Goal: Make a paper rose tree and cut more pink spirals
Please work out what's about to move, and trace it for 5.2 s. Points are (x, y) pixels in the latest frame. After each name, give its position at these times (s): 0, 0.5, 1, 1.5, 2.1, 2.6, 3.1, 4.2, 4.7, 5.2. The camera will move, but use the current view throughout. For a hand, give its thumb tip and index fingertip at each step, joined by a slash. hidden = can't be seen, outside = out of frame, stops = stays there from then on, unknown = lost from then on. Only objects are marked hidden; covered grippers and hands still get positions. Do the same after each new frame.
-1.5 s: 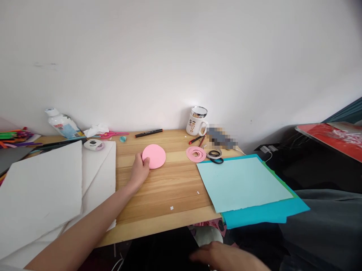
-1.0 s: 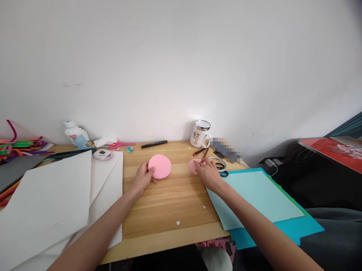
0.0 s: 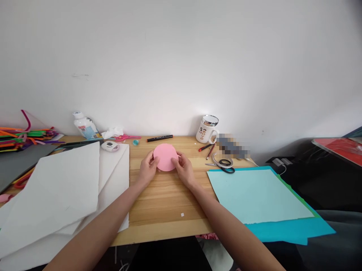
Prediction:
pink paper circle: (166, 157) (167, 154) (157, 156) (158, 160) (157, 159) (158, 153) (157, 152) (161, 152) stops
pink paper circle: hidden hidden hidden (157, 156) (158, 155) (161, 164) stops
pink paper spiral: (170, 161) (168, 160) (173, 158) (179, 156) stops
left hand: (161, 157)/(161, 151) (162, 159)/(160, 150) (156, 157)/(152, 152) (154, 159)/(154, 152) (151, 155)/(151, 153) (154, 152)/(153, 157) (153, 151)/(151, 155) (160, 155)/(157, 154) stops
right hand: (173, 158)/(172, 153) (172, 162)/(172, 154) (175, 160)/(171, 157) (179, 158)/(176, 157) (175, 159)/(172, 159) (171, 166)/(173, 170) (207, 261)/(212, 258) (227, 163)/(224, 165) (232, 168)/(222, 169) (229, 166)/(219, 166)

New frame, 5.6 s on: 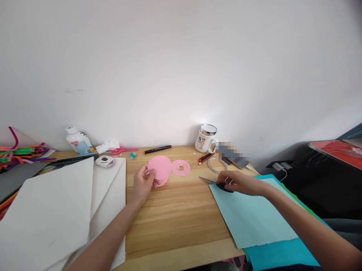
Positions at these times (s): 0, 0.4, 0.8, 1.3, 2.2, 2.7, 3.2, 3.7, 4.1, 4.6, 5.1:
pink paper circle: (159, 167) (167, 170) (169, 186) (171, 207) (164, 163) (166, 168) (166, 169) (163, 164) stops
black-handled scissors: (218, 184) (218, 175) (206, 182) (204, 204) (180, 166) (179, 169) (180, 168) stops
left hand: (158, 169)/(155, 169) (165, 171)/(161, 172) (167, 193)/(166, 181) (176, 226)/(176, 197) (168, 167)/(166, 176) (169, 172)/(165, 178) (168, 171)/(164, 178) stops
right hand: (229, 187)/(222, 185) (220, 180)/(209, 167) (197, 189)/(199, 174) (192, 216)/(196, 190) (173, 168)/(175, 161) (172, 173)/(174, 168) (173, 171)/(174, 164) stops

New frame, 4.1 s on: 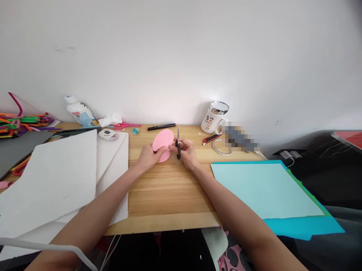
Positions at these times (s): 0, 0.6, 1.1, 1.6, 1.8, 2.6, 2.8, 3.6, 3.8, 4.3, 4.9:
pink paper circle: (163, 141) (163, 141) (163, 140) (158, 138) (161, 140) (158, 137) (159, 136) (153, 137) (153, 138) stops
black-handled scissors: (178, 145) (179, 143) (180, 142) (179, 142) (180, 143) (176, 144) (176, 144) (172, 149) stops
left hand: (168, 148)/(162, 154) (168, 148)/(162, 153) (168, 148)/(161, 155) (165, 146)/(159, 158) (167, 148)/(158, 158) (164, 142)/(154, 152) (164, 143)/(155, 152) (160, 139)/(158, 152) (162, 141)/(157, 153) (164, 144)/(159, 155) (163, 144)/(159, 151)
right hand: (171, 147)/(172, 142) (172, 145)/(174, 140) (172, 145)/(173, 140) (172, 144)/(174, 139) (171, 144)/(173, 139) (169, 148)/(170, 146) (168, 148)/(171, 147) (166, 156)/(165, 150) (165, 158)/(165, 152) (167, 155)/(169, 155) (165, 154)/(166, 156)

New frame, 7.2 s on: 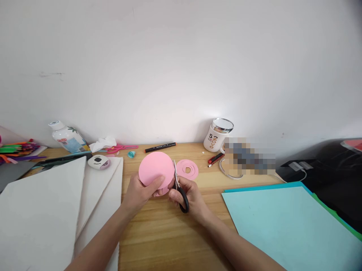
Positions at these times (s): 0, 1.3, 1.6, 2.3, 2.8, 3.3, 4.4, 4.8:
pink paper circle: (157, 170) (181, 157) (189, 154) (171, 165) (157, 164) (154, 165) stops
pink paper circle: (161, 187) (161, 187) (160, 181) (164, 179) stops
black-handled scissors: (178, 186) (199, 173) (204, 169) (190, 175) (181, 181) (175, 191) stops
left hand: (165, 178)/(159, 188) (166, 177)/(162, 174) (157, 178)/(148, 171) (157, 170)/(158, 174) (162, 172)/(159, 187) (161, 172)/(161, 188) (163, 174)/(161, 188) (162, 172)/(162, 182)
right hand: (168, 196)/(171, 193) (186, 170)/(190, 169) (192, 166)/(196, 168) (178, 176)/(179, 173) (169, 189)/(172, 178) (166, 202)/(165, 191) (166, 199)/(165, 192) (165, 203)/(166, 195)

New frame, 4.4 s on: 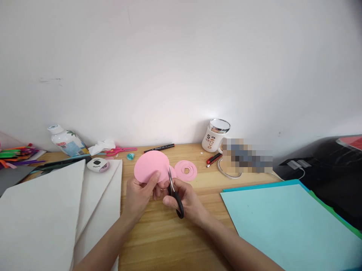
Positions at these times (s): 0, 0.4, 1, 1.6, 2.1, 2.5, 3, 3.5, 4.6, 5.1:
pink paper circle: (152, 167) (150, 167) (155, 171) (152, 169) (157, 173) (156, 173) (146, 165) (151, 167) (155, 170) (154, 169)
left hand: (162, 175)/(159, 190) (160, 174)/(161, 183) (162, 178)/(156, 194) (159, 176)/(156, 190) (163, 179)/(156, 195) (160, 177)/(154, 194) (155, 171)/(153, 187) (161, 173)/(157, 194) (164, 177)/(156, 201) (162, 176)/(155, 199)
right hand: (164, 200)/(163, 193) (163, 204)/(164, 196) (162, 210)/(161, 197) (169, 199)/(163, 194) (164, 206)/(162, 198) (166, 202)/(162, 196) (167, 194)/(166, 187) (163, 205)/(163, 195) (167, 198)/(165, 193) (166, 199)/(169, 195)

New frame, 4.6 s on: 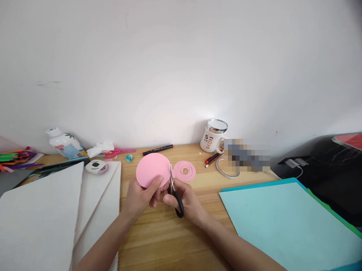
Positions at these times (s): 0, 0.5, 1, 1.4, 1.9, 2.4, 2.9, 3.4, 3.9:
left hand: (162, 178)/(155, 202) (161, 177)/(154, 200) (162, 179)/(152, 194) (162, 180)/(152, 194) (160, 177)/(149, 193) (164, 180)/(153, 195) stops

